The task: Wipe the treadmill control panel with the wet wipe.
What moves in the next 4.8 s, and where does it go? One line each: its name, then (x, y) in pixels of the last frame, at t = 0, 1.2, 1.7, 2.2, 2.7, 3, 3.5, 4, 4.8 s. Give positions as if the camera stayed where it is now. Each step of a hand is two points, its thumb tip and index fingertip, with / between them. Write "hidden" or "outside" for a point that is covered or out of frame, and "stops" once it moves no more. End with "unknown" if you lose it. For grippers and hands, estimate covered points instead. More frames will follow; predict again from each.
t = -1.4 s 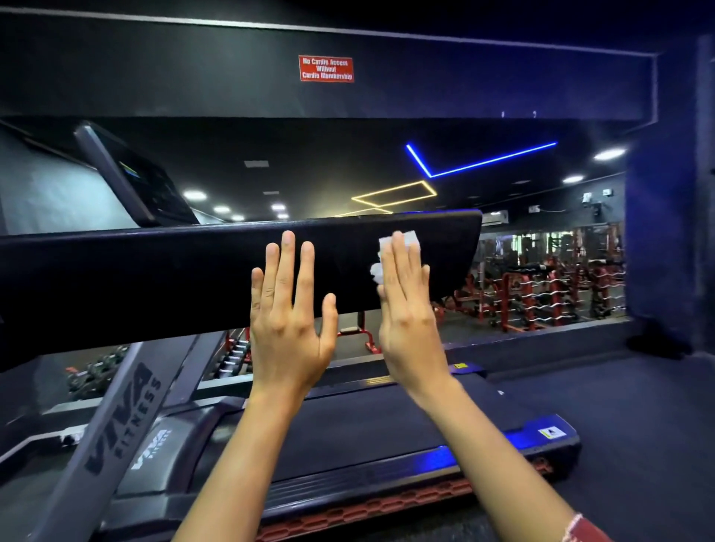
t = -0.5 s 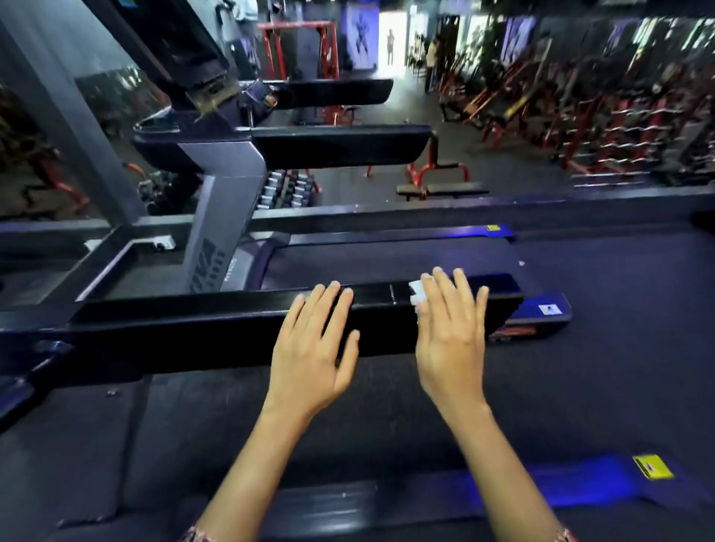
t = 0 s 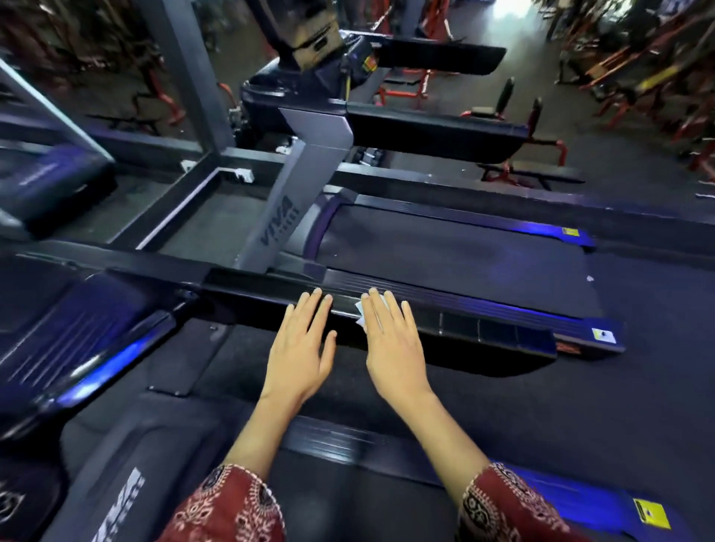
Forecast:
white wet wipe: (364, 311) hidden (87, 390) (190, 304) (201, 302) (222, 294) (260, 280) (339, 293) (510, 331)
left hand: (330, 329)/(322, 298) (57, 419)/(35, 408) (65, 408)/(29, 410) (139, 357)/(119, 346) (167, 352)/(152, 324) (171, 337)/(157, 323) (201, 299)/(188, 281) (267, 297)/(266, 281) (434, 329)/(415, 313)
right hand: (376, 338)/(372, 298) (58, 388)/(51, 384) (123, 365)/(72, 371) (216, 307)/(190, 297) (223, 298)/(209, 286) (259, 303)/(224, 277) (263, 284)/(266, 260) (337, 297)/(350, 288) (512, 336)/(517, 322)

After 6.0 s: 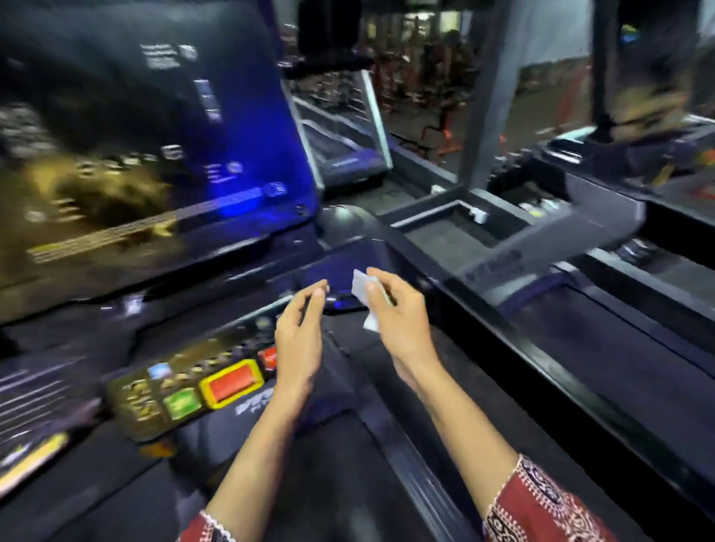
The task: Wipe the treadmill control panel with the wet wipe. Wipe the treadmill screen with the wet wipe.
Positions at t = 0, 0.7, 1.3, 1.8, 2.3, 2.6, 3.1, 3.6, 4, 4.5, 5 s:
white wet wipe: (366, 296) (153, 278) outside outside outside outside outside outside outside outside (244, 15)
left hand: (321, 293)/(331, 285) (90, 296)/(95, 281) outside outside outside outside outside outside (33, 26)/outside (113, 27)/outside (169, 31)/outside
right hand: (369, 285)/(362, 274) (151, 262)/(137, 261) outside outside outside outside outside outside (96, 3)/outside (203, 9)/outside (246, 37)/(249, 8)

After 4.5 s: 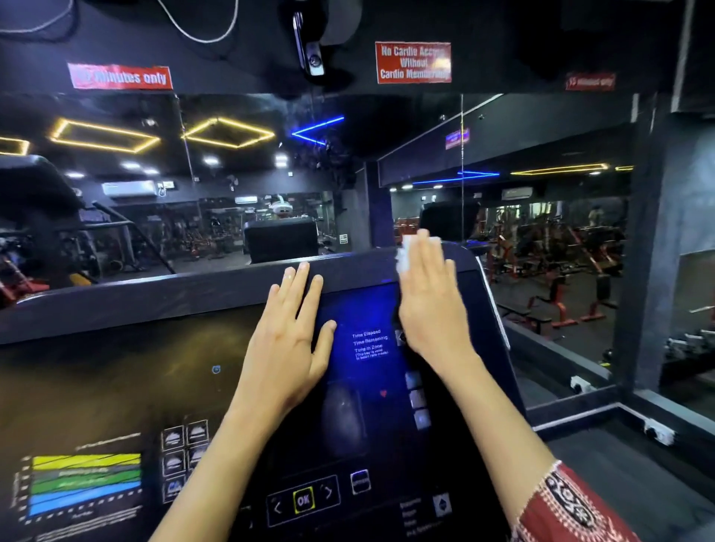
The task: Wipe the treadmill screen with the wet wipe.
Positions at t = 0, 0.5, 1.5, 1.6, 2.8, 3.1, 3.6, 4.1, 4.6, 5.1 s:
white wet wipe: (410, 256) (465, 287) (430, 367) (475, 334) (452, 501) (440, 495) outside outside outside outside
left hand: (328, 319)/(311, 281) (385, 316)/(366, 278) (381, 350)/(370, 310) (379, 361)/(366, 320) (397, 473)/(382, 419) (408, 516)/(392, 458) outside/(389, 504) outside/(389, 511) outside/(389, 511) outside/(387, 522)
right hand: (424, 288)/(421, 248) (468, 312)/(467, 276) (441, 389)/(425, 351) (472, 349)/(468, 316) (478, 515)/(459, 461) (452, 528)/(435, 473) outside/(447, 539) outside outside outside

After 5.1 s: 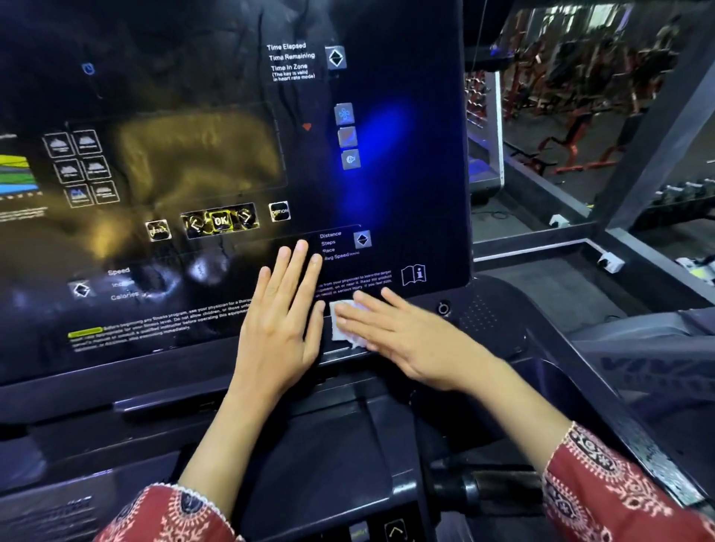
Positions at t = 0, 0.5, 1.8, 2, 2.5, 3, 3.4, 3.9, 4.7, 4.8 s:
white wet wipe: (346, 322) (257, 347) (259, 275) (265, 240) (293, 180) (322, 128) (319, 75) (270, 13) outside outside
left hand: (315, 296)/(308, 251) (220, 320)/(208, 271) (201, 310)/(175, 266) (201, 308)/(176, 264) (211, 280)/(179, 231) (214, 244)/(177, 190) (202, 206)/(161, 148) (182, 140)/(133, 73) (159, 44)/outside (160, 37)/outside
right hand: (373, 329)/(346, 309) (288, 322)/(250, 320) (287, 297)/(264, 262) (295, 265)/(274, 221) (317, 219)/(313, 168) (316, 167)/(328, 122) (314, 113)/(330, 64) (252, 64)/(254, 0) outside outside

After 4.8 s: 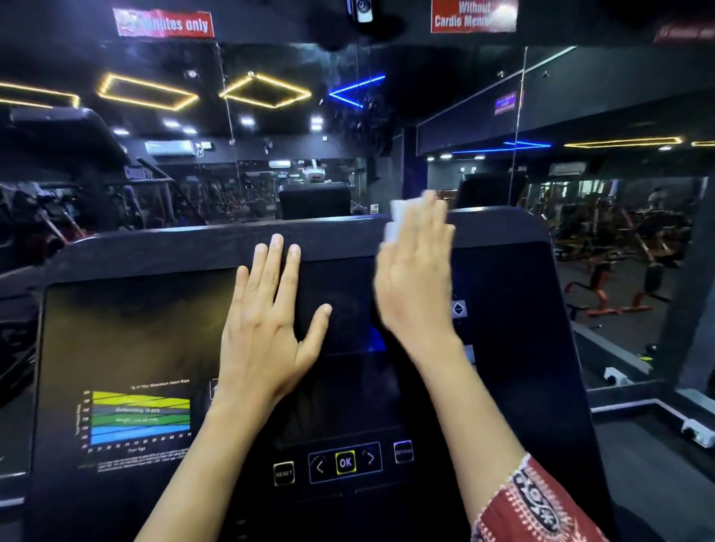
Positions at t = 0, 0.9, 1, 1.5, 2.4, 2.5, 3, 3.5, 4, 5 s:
white wet wipe: (402, 220) (418, 243) (391, 233) (193, 265) (38, 290) (67, 291) (58, 362) (190, 284) (238, 355) (192, 306)
left hand: (320, 300)/(286, 244) (291, 299)/(260, 249) (270, 300)/(239, 248) (152, 322)/(119, 266) (28, 351)/(20, 312) (23, 352)/(13, 319) outside (93, 392)/(83, 334) (88, 431)/(85, 371) (60, 477)/(48, 412)
right hand: (395, 238)/(414, 205) (404, 260)/(421, 228) (378, 249)/(400, 219) (223, 285)/(229, 242) (44, 327)/(44, 288) (82, 305)/(83, 262) (77, 386)/(55, 345) (204, 312)/(220, 267) (230, 388)/(244, 336) (186, 329)/(201, 287)

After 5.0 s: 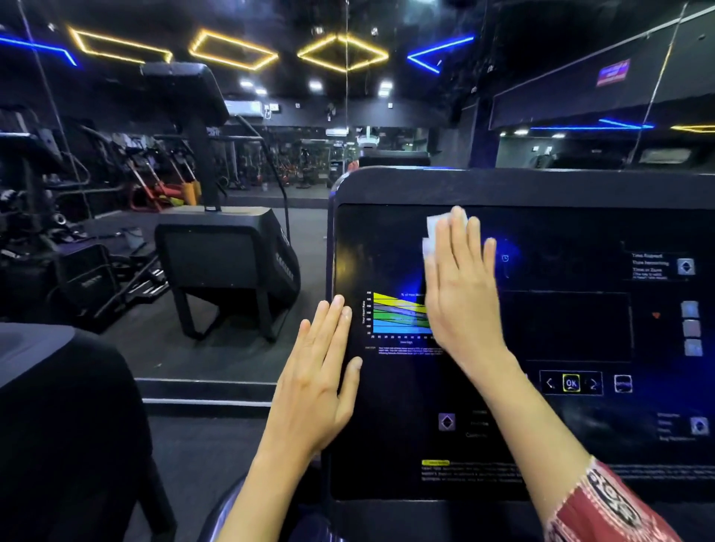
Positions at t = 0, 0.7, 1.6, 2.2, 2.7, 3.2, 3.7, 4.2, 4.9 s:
white wet wipe: (439, 236) (350, 371) (505, 394) (460, 377) (500, 286) (575, 240) (550, 241) (442, 231) (427, 251)
left hand: (352, 352)/(339, 304) (332, 420)/(327, 372) (425, 450)/(421, 396) (433, 410)/(418, 354) (457, 358)/(440, 307) (480, 308)/(463, 258) (478, 305)/(459, 257) (443, 302)/(422, 255) (377, 333)/(352, 284)
right hand: (436, 254)/(444, 220) (367, 414)/(348, 371) (496, 427)/(497, 379) (471, 399)/(462, 356) (525, 303)/(524, 266) (570, 263)/(587, 227) (535, 277)/(538, 237) (453, 255)/(445, 219) (436, 264)/(433, 228)

